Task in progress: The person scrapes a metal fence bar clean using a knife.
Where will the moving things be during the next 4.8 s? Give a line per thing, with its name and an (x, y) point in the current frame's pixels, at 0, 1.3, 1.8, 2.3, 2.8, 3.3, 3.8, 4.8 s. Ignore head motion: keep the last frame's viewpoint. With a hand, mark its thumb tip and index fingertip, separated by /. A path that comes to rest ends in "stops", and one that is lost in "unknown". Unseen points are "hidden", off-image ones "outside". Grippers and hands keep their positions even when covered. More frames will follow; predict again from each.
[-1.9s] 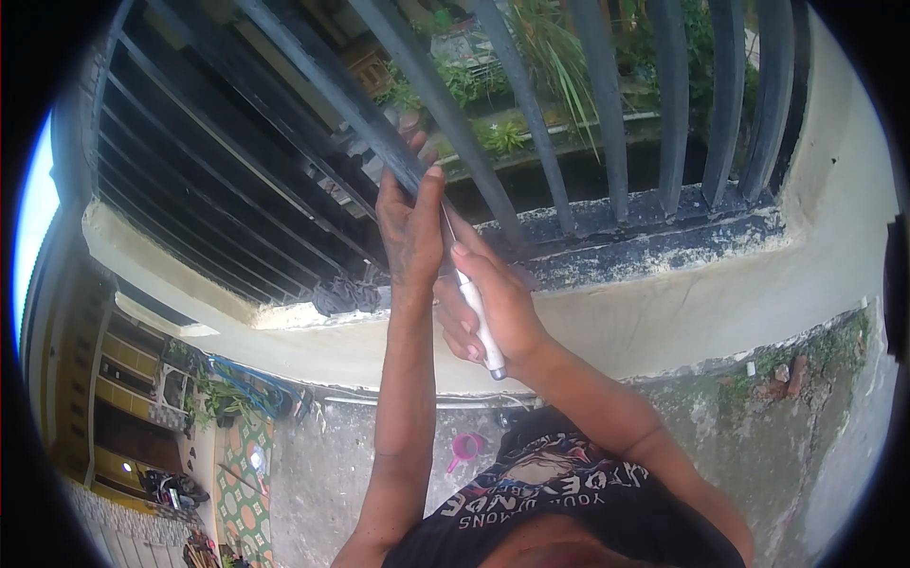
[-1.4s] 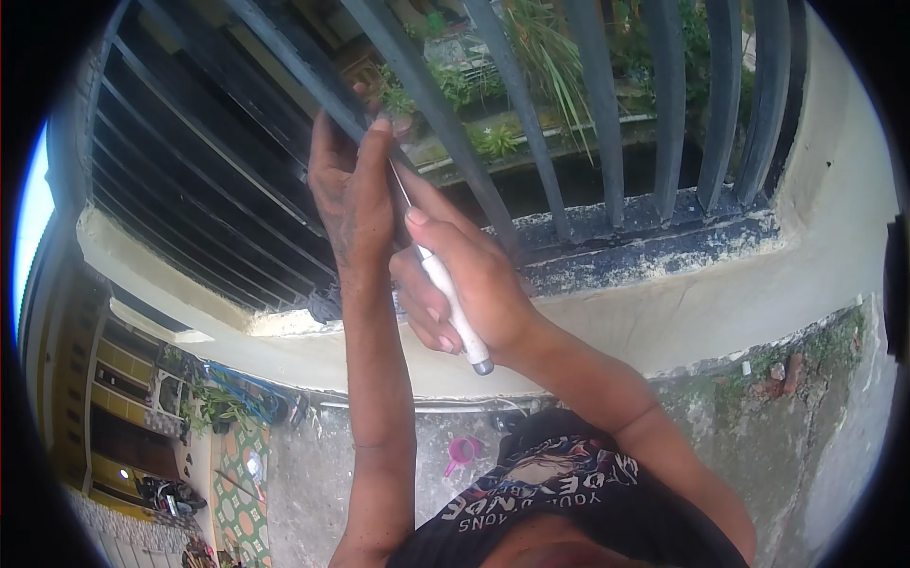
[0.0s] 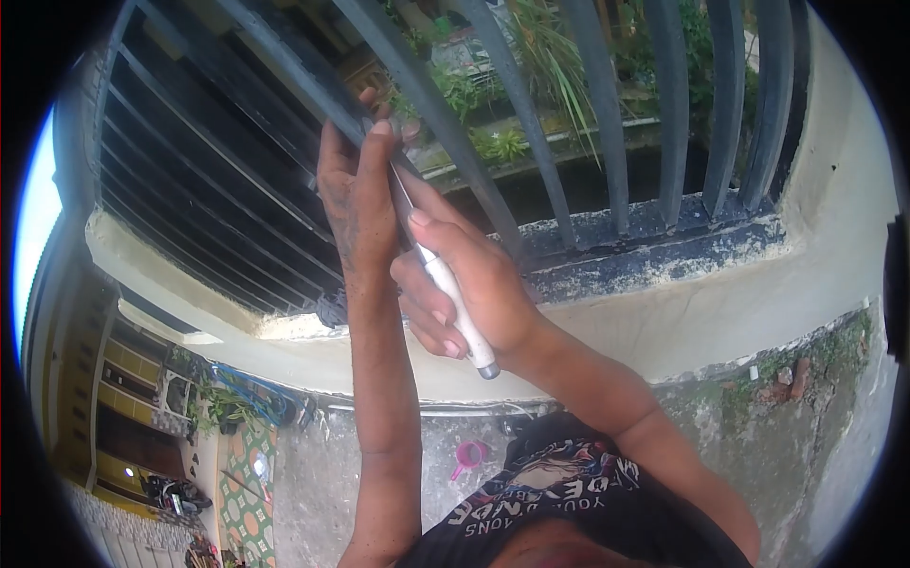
white-handled knife: (432, 263) (432, 250) (435, 259) (424, 249) (435, 246) (424, 248) (449, 270) (489, 300)
left hand: (380, 124)/(366, 96) (380, 115)/(369, 92) (392, 121)/(381, 101) (378, 111)/(375, 91) (386, 117)/(376, 97) (382, 116)/(368, 97) (413, 150)/(395, 129) (452, 214)/(430, 195)
right hand: (418, 216)/(378, 173) (421, 202)/(384, 159) (421, 211)/(390, 171) (415, 202)/(378, 161) (426, 201)/(395, 163) (415, 203)/(383, 163) (445, 226)/(414, 185) (491, 284)/(481, 248)

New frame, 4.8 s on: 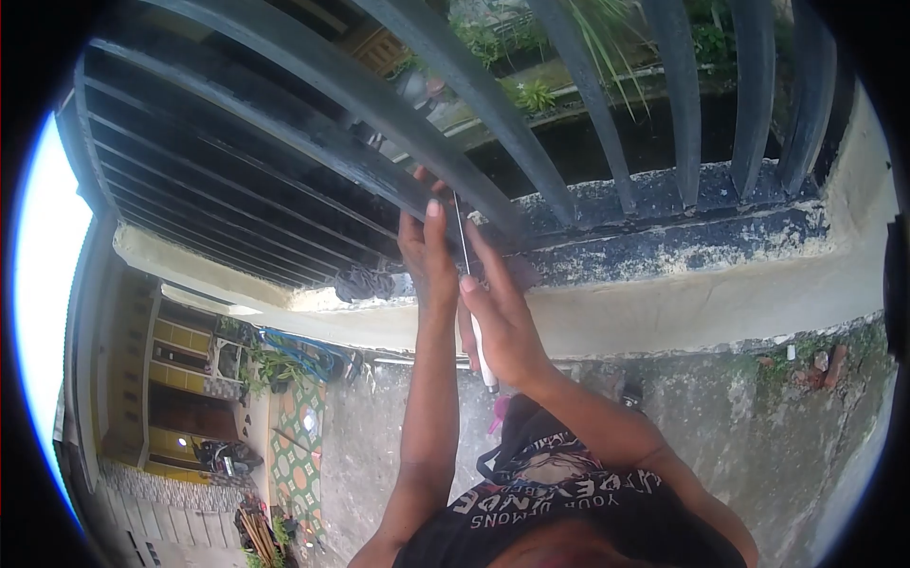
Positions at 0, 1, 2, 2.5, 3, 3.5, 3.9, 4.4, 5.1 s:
white-handled knife: (471, 291) (401, 325) (383, 266) (372, 267) (346, 271) (341, 257) (351, 270) (347, 273) (362, 260)
left hand: (430, 200)/(418, 174) (424, 212)/(452, 186) (261, 270)/(326, 215) (354, 215)/(343, 216) (260, 144)/(294, 133) (294, 153)/(356, 121) (290, 160)/(357, 134) (299, 164)/(358, 126) (315, 154)/(359, 130)
right hand: (467, 278)/(468, 232) (381, 344)/(394, 247) (378, 235)/(361, 213) (375, 264)/(351, 236) (347, 214)/(326, 271) (340, 201)/(320, 254) (349, 211)/(330, 263) (339, 206)/(324, 272) (354, 203)/(339, 261)

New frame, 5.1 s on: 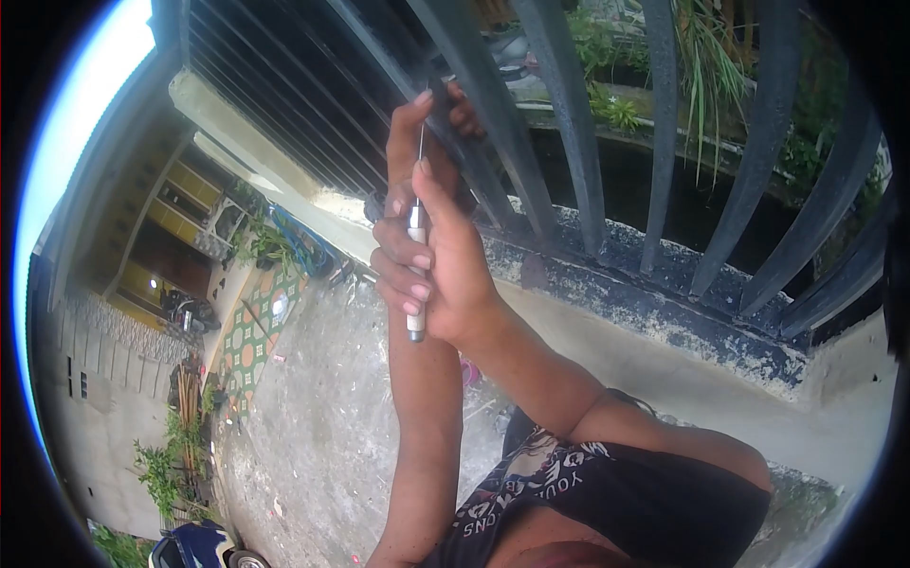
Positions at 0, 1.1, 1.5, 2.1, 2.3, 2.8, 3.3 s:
white-handled knife: (418, 213) (438, 217) (427, 217) (430, 219) (430, 221) (428, 218) (427, 231)
left hand: (413, 99)/(460, 95) (456, 137)/(452, 106) (418, 116)/(459, 105) (466, 140)/(456, 112) (475, 138)/(469, 112) (449, 129)/(455, 112) (432, 126)/(448, 114)
right hand: (432, 162)/(399, 206) (451, 162)/(425, 205) (438, 164)/(411, 209) (447, 157)/(412, 209) (449, 159)/(411, 209) (453, 157)/(416, 207) (447, 174)/(410, 222)

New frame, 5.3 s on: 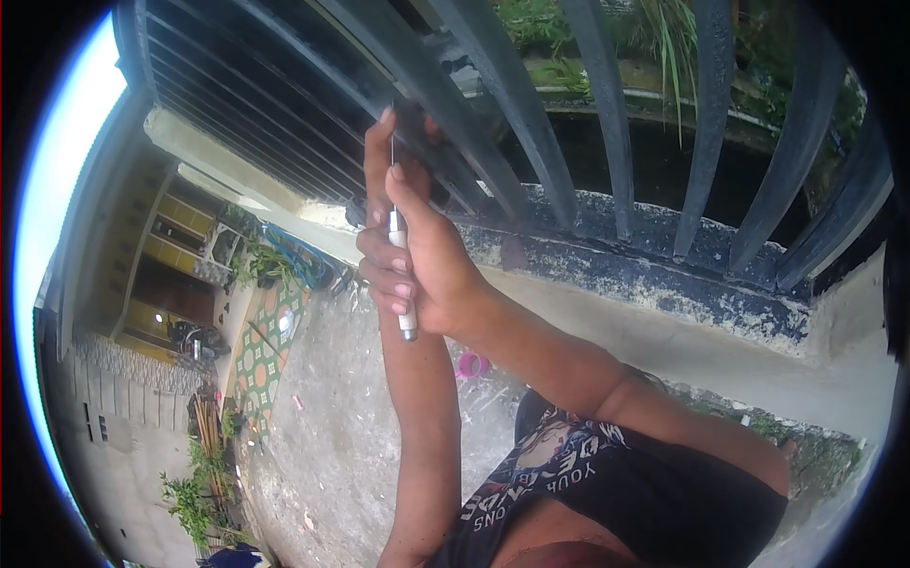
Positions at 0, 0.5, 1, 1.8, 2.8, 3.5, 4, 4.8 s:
white-handled knife: (395, 224) (394, 232) (404, 231) (405, 235) (417, 237) (422, 240) (423, 219) (404, 207)
right hand: (407, 161)/(381, 215) (402, 175)/(376, 227) (412, 173)/(385, 223) (408, 185)/(389, 233) (419, 189)/(400, 239) (427, 194)/(408, 240) (423, 162)/(408, 213) (398, 155)/(391, 212)

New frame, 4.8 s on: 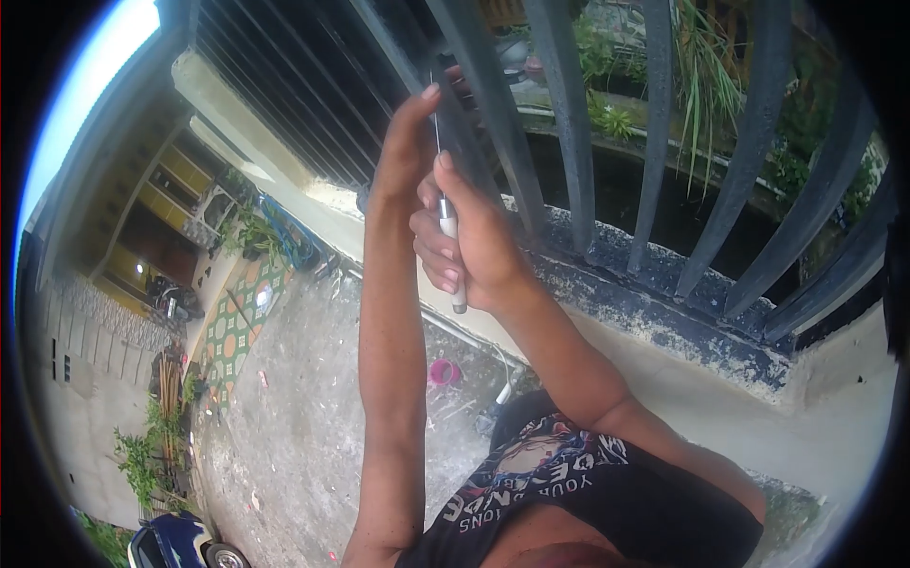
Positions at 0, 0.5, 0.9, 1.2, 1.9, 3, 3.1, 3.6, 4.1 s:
white-handled knife: (445, 203) (323, 115) (324, 120) (340, 132) (311, 114) (288, 95) (299, 106) (292, 107) (298, 99)
left hand: (433, 84)/(468, 78) (377, 66)/(382, 8) (388, 49)/(428, 16) (391, 15)/(451, 1) outside/(422, 0) (356, 10)/(421, 18) (358, 14)/(424, 22) outside/(430, 8) (372, 32)/(417, 13)
right hand: (450, 151)/(430, 205) (353, 51)/(305, 103) (365, 60)/(312, 97) (369, 67)/(324, 115) (351, 51)/(297, 89) (339, 34)/(283, 82) (343, 43)/(289, 91) (345, 41)/(282, 90) (352, 51)/(300, 89)

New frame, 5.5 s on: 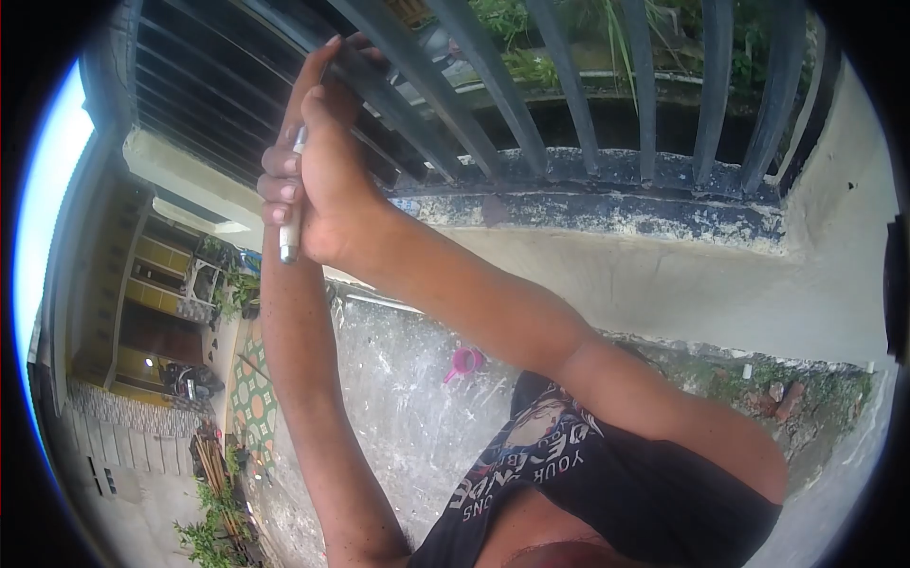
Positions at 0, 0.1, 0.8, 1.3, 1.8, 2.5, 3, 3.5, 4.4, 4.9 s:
white-handled knife: (300, 142) (283, 136) (303, 148) (323, 166) (340, 177) (242, 108) (216, 106) (243, 117) (257, 112) (296, 134)
left hand: (347, 53)/(366, 38) (340, 68)/(360, 42) (322, 147)/(352, 47) (329, 98)/(371, 62) (369, 113)/(370, 67) (208, 73)/(259, 9) (204, 83)/(280, 42) (204, 76)/(267, 43) (264, 92)/(280, 59) (306, 99)/(296, 55)
right hand: (323, 86)/(288, 134) (317, 84)/(278, 131) (331, 91)/(294, 142) (341, 107)/(307, 158) (349, 123)/(327, 171) (258, 42)/(223, 102) (263, 49)/(214, 101) (275, 56)/(222, 95) (293, 54)/(247, 107) (314, 72)/(278, 120)

